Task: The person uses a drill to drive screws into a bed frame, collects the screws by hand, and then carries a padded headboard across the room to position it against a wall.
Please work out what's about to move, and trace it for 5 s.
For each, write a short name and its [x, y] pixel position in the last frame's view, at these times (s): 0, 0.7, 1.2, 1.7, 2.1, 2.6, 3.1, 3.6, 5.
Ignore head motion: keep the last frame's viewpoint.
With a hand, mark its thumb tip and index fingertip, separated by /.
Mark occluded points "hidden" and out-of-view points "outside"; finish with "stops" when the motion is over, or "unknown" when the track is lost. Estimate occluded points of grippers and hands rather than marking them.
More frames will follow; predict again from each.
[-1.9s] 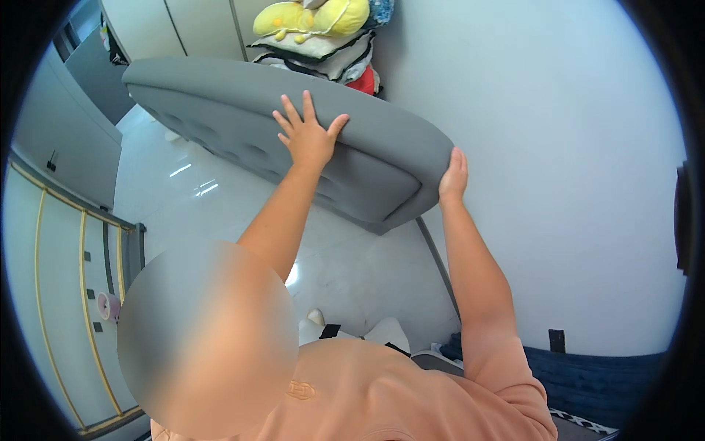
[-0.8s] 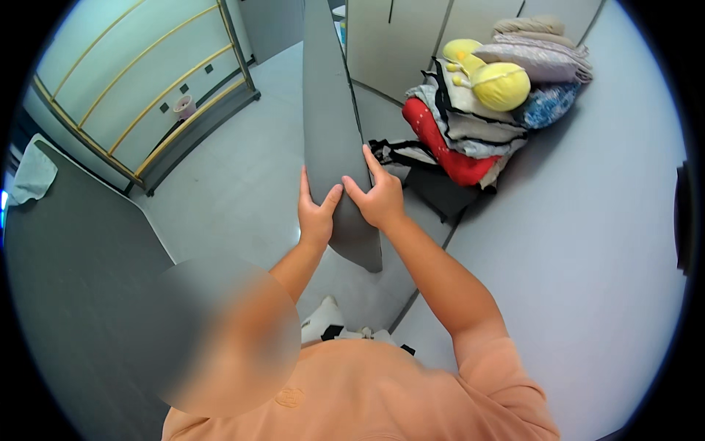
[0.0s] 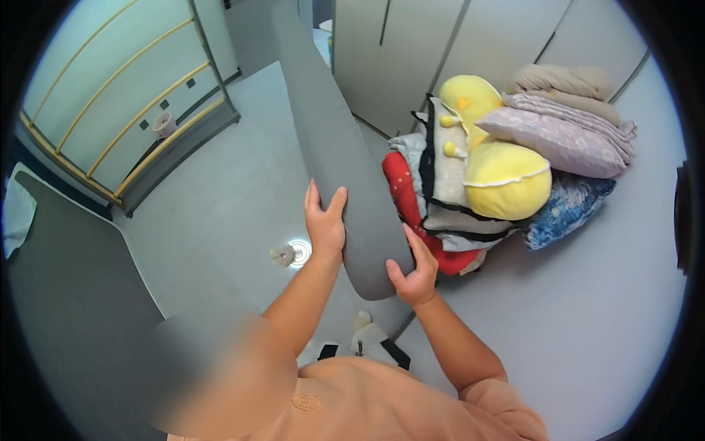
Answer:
gray padded headboard: [328, 143] [422, 136] [360, 143] [287, 126] [316, 152] [342, 164] [300, 112] [288, 55] outside
left hand: [342, 187]/[321, 178] [441, 168]/[419, 139] [347, 150]/[334, 123] [294, 176]/[282, 171] [332, 222]/[302, 207] [369, 293]/[323, 251] [329, 211]/[280, 178] [319, 113]/[283, 85] [277, 11]/[272, 8]
right hand: [388, 260]/[406, 225] [471, 229]/[466, 221] [372, 243]/[388, 209] [303, 182]/[330, 151] [347, 227]/[367, 183] [363, 272]/[399, 223] [323, 178]/[350, 147] [314, 141]/[333, 120] [279, 24]/[290, 23]

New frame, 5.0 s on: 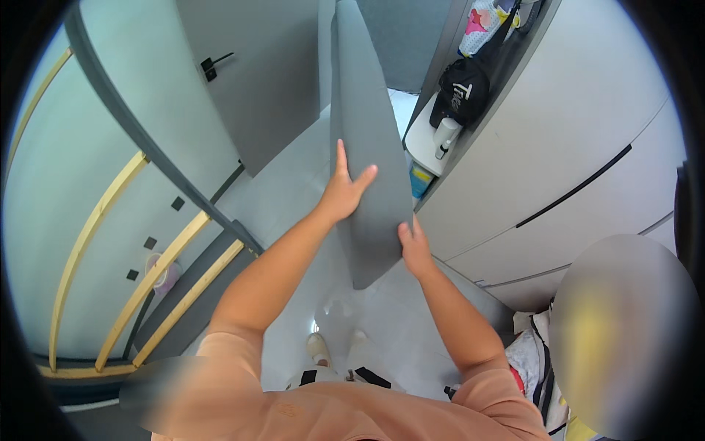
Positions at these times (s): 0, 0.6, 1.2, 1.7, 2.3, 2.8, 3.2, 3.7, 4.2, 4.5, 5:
gray padded headboard: [365, 123] [369, 129] [334, 98] [300, 78] [279, 40] [271, 43] [285, 39] [314, 21] [299, 22] [311, 21] [311, 25]
left hand: [381, 180]/[347, 143] [376, 153]/[350, 125] [291, 112]/[298, 102] [273, 88]/[274, 89] [235, 82]/[227, 60] [196, 102]/[185, 102] [243, 97]/[221, 82] [258, 72]/[238, 59] [258, 63]/[238, 47] [276, 46]/[264, 28] [268, 43]/[261, 27]
right hand: [394, 226]/[403, 204] [415, 204]/[408, 185] [305, 155]/[327, 149] [265, 111]/[290, 114] [246, 76]/[248, 48] [247, 70]/[229, 55] [282, 53]/[263, 40] [297, 40]/[284, 23] [308, 12]/[312, 12] [310, 16]/[313, 16] [316, 13]/[324, 18]

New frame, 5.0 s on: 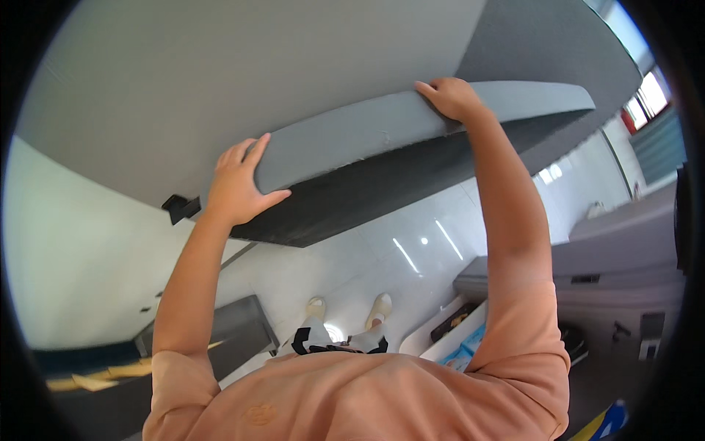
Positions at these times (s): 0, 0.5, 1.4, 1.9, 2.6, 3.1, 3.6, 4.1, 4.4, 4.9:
gray padded headboard: [397, 138] [421, 184] [409, 166] [514, 165] [593, 152] [620, 151] [633, 151] [636, 141] [639, 132] [635, 119]
left hand: [279, 194]/[266, 137] [279, 207]/[270, 148] [265, 224]/[256, 162] [444, 208]/[448, 143] [571, 197]/[583, 159] [608, 179]/[608, 149] [625, 157]/[619, 145] [623, 134]/[621, 134] [622, 116]/[620, 119] [622, 129]/[618, 111]
right hand: [417, 85]/[432, 94] [382, 170]/[400, 134] [406, 190]/[400, 144] [468, 214]/[508, 194] [548, 180]/[565, 197] [583, 165]/[600, 192] [605, 155]/[618, 178] [612, 139]/[624, 158] [618, 124]/[631, 133] [624, 118]/[628, 116]

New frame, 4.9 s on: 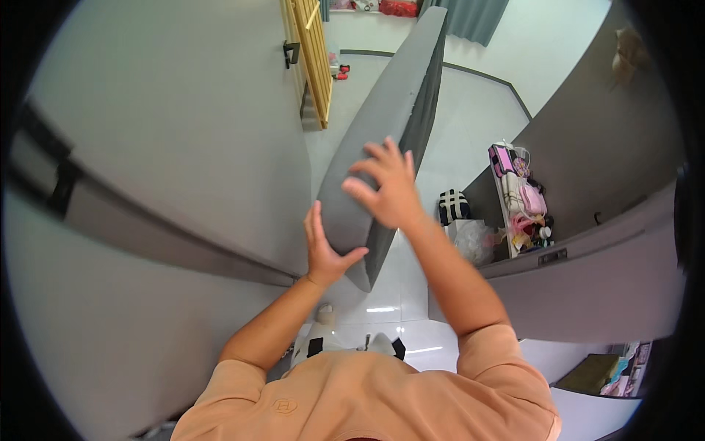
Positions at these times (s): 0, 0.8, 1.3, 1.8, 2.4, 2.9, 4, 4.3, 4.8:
gray padded headboard: [392, 119] [472, 75] [482, 82] [480, 57] [462, 26] [443, 11] [448, 0] [454, 1] [471, 6]
left hand: [364, 245]/[315, 203] [475, 80]/[458, 78] [482, 63]/[471, 61] [486, 47]/[482, 46] [445, 33]/[445, 33] [430, 25]/[431, 25] [430, 3]/[433, 5] [437, 3]/[440, 3] [459, 10]/[462, 9]
right hand: [349, 193]/[360, 154] [499, 143]/[503, 139] [529, 178]/[516, 180] [502, 116]/[495, 121] [452, 47]/[463, 51] [427, 36]/[445, 37] [419, 13]/[439, 14] [425, 14]/[444, 17] [449, 17]/[464, 23]

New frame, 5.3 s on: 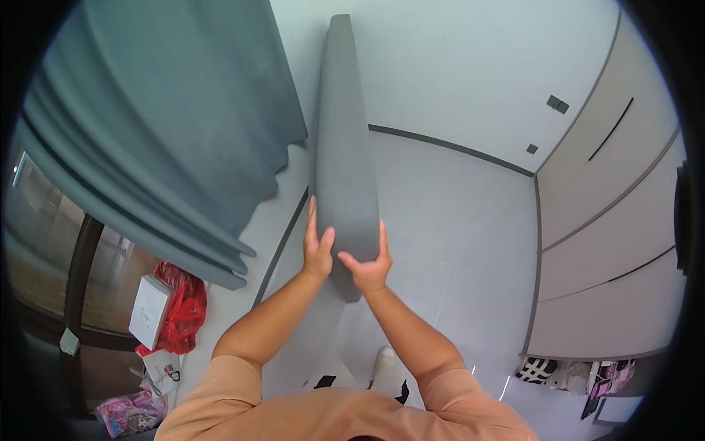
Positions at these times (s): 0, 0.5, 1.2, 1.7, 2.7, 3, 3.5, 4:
gray padded headboard: [344, 138] [389, 140] [467, 133] [499, 125] [516, 96] [513, 98] [514, 90] [501, 84]
left hand: [332, 240]/[317, 209] [422, 259]/[393, 214] [500, 213]/[520, 177] [533, 180]/[553, 169] [553, 111]/[552, 93] [547, 109]/[542, 91] [535, 99]/[528, 83] [496, 79]/[474, 74]
right hand: [340, 261]/[379, 228] [455, 242]/[446, 239] [536, 204]/[524, 217] [550, 190]/[556, 185] [557, 130]/[562, 106] [552, 128]/[552, 104] [539, 115]/[536, 93] [541, 111]/[541, 94]

